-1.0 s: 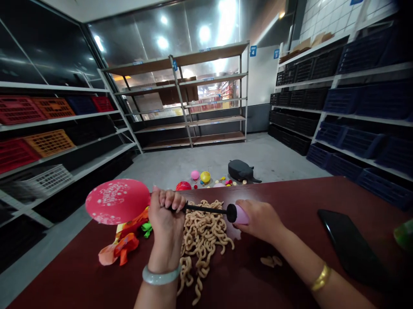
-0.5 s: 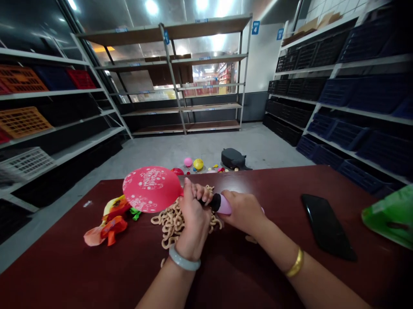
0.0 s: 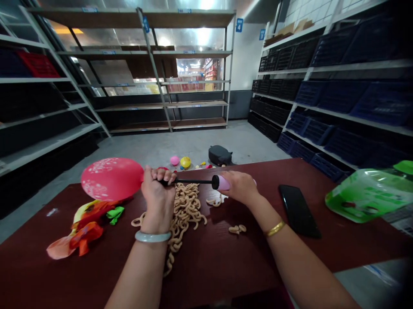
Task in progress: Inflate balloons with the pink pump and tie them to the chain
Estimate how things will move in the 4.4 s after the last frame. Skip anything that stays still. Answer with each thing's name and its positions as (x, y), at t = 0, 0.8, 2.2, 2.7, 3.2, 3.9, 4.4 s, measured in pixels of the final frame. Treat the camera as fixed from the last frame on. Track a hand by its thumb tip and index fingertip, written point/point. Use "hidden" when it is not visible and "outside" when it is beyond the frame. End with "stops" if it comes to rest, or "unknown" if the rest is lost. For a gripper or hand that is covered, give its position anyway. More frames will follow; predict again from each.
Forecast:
red Happy Birthday balloon: (112, 179) (119, 179) (119, 187) (121, 178) (123, 187) (79, 186) (128, 192)
pink hand pump: (221, 183) (215, 189) (222, 188) (217, 190) (220, 188) (221, 185) (216, 193)
left hand: (150, 164)/(155, 178) (163, 167)/(166, 182) (156, 171)/(165, 184) (164, 169)/(172, 185) (168, 171)/(176, 185) (141, 170)/(148, 184) (181, 174)/(190, 188)
right hand: (219, 189)/(221, 177) (210, 197)/(214, 184) (220, 192)/(220, 181) (213, 196)/(216, 185) (217, 194)/(219, 181) (219, 191)/(221, 179) (209, 201)/(214, 190)

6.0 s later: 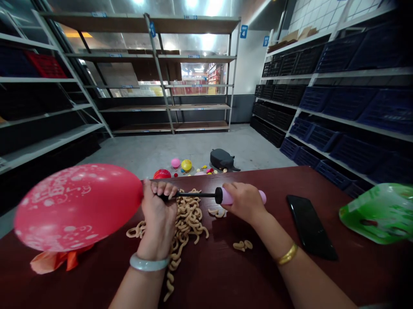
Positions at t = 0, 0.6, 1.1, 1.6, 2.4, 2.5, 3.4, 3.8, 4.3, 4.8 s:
red Happy Birthday balloon: (77, 207) (88, 181) (112, 200) (83, 189) (110, 203) (89, 199) (122, 190) (51, 200) (125, 181) (58, 196)
pink hand pump: (226, 196) (221, 199) (221, 201) (221, 198) (219, 203) (220, 201) (219, 204) (225, 197) (219, 205) (225, 198)
left hand: (150, 177)/(155, 192) (164, 176)/(169, 192) (170, 179)/(177, 193) (157, 176)/(161, 191) (181, 181)/(189, 196) (169, 178)/(177, 193) (182, 182)/(190, 196) (140, 176)/(148, 192) (184, 183)/(192, 199) (139, 178)/(146, 193)
right hand: (223, 202)/(225, 190) (217, 206)/(219, 193) (216, 208)/(219, 195) (218, 205)/(222, 194) (213, 210)/(217, 199) (215, 208)/(219, 197) (214, 210)/(218, 200) (222, 203)/(226, 192) (212, 213)/(217, 202) (220, 205)/(224, 192)

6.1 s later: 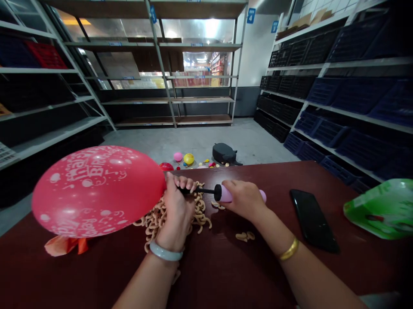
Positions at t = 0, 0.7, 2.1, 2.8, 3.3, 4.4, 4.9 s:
red Happy Birthday balloon: (98, 191) (125, 183) (85, 177) (140, 153) (205, 149) (233, 132) (159, 135)
pink hand pump: (226, 193) (222, 201) (221, 200) (257, 188) (260, 200) stops
left hand: (170, 171)/(178, 185) (187, 175)/(192, 188) (170, 172)/(175, 185) (185, 170)/(184, 188) (226, 195)/(222, 208) (222, 190)/(220, 200) (139, 169)/(139, 179)
right hand: (220, 201)/(225, 188) (215, 206)/(206, 185) (214, 204)/(209, 189) (240, 184)/(241, 170) (215, 196)/(212, 196) (218, 177)/(219, 175) (165, 197)/(162, 197)

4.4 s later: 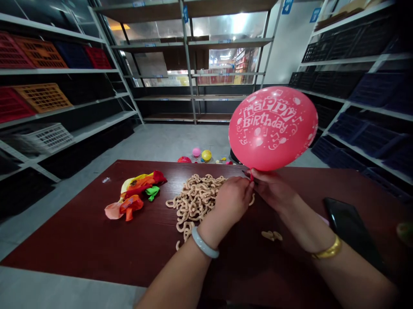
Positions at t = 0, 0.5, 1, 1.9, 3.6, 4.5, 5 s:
red Happy Birthday balloon: (273, 128) (200, 127) (152, 129) (234, 143) (265, 132) (238, 149) (238, 152)
beige chain link: hidden hidden (201, 166) (225, 168) (232, 176) (245, 184) (248, 188)
left hand: (255, 184)/(251, 194) (181, 156)/(180, 164) (178, 150)/(183, 162) (225, 165)/(225, 167) (240, 176)/(230, 181) (245, 177)/(245, 185) (245, 186)/(246, 193)
right hand: (252, 171)/(252, 170) (196, 184)/(193, 184) (204, 167)/(203, 169) (226, 168)/(226, 170) unknown

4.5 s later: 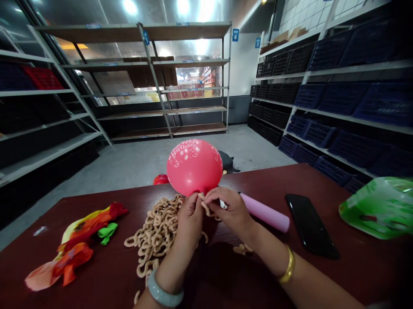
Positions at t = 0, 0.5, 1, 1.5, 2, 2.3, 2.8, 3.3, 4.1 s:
red Happy Birthday balloon: (194, 167) (195, 170) (195, 157) (199, 155) (196, 154) (198, 163) (197, 164) (192, 164) (188, 168)
beige chain link: (205, 204) (210, 206) (209, 203) (212, 203) (207, 203) (208, 205) (208, 207) (211, 203) (215, 194)
left hand: (205, 196)/(207, 203) (208, 204)/(209, 213) (209, 201)/(210, 203) (211, 202)/(212, 205) (209, 201)/(211, 202) (209, 202)/(211, 206) (209, 203)/(212, 207) (208, 202)/(212, 208) (212, 201)/(216, 208)
right hand: (207, 202)/(204, 204) (207, 202)/(210, 201) (207, 199)/(212, 201) (207, 199)/(210, 200) (210, 199)/(209, 202) (209, 201)/(211, 201) (210, 202)/(208, 199) (212, 196)/(213, 201) (217, 187)/(217, 190)

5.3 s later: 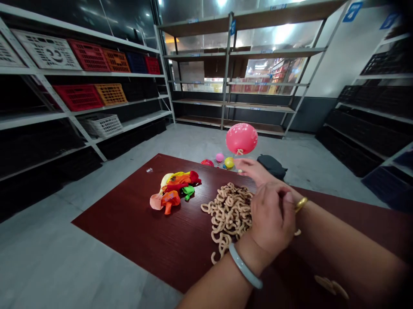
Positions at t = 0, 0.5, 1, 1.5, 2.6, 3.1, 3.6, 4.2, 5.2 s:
red Happy Birthday balloon: (241, 139) (243, 163) stops
pink hand pump: (354, 242) (354, 242) (354, 242) (354, 242) (354, 242) (322, 211) (311, 220) (313, 217) (320, 223)
orange balloon: (170, 200) (199, 182) (227, 163) (287, 193) (294, 202) (244, 177) (249, 179) (255, 185) (256, 187)
left hand: (290, 197)/(293, 192) (269, 190)/(273, 183) (244, 174)/(240, 173) (291, 196)/(287, 193) (305, 203)/(304, 201) (245, 175)/(250, 172) (260, 178)/(259, 176) (279, 187)/(273, 184) (282, 187)/(280, 190)

